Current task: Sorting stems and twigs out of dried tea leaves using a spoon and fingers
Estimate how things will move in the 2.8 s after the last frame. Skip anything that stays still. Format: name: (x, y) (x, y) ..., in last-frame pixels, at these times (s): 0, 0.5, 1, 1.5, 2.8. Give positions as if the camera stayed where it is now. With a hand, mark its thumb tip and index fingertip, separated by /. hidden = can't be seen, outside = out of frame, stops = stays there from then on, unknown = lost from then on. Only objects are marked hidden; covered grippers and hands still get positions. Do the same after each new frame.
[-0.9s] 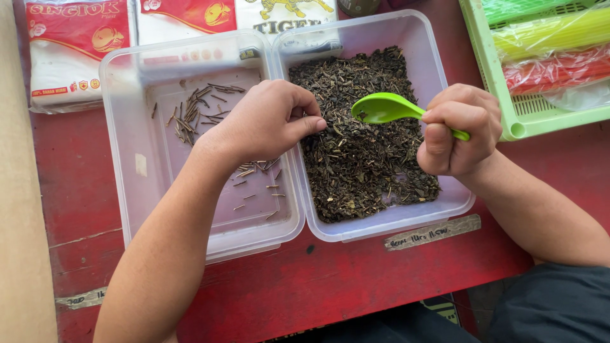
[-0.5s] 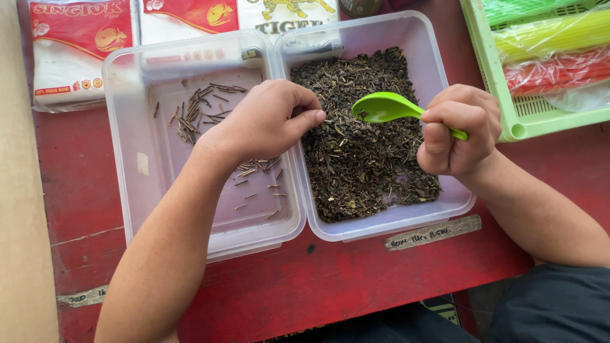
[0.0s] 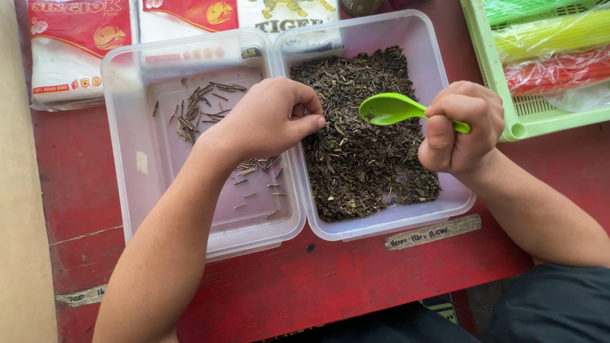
green plastic spoon: (412, 111) (413, 103) (451, 59) (431, 79) (412, 96)
left hand: (321, 122)/(313, 127) (312, 121)/(310, 124) (327, 112)/(300, 126) stops
right hand: (438, 117)/(437, 111) (443, 95)/(439, 97) (464, 49)/(465, 44) (446, 58)/(449, 60) (423, 81)/(427, 82)

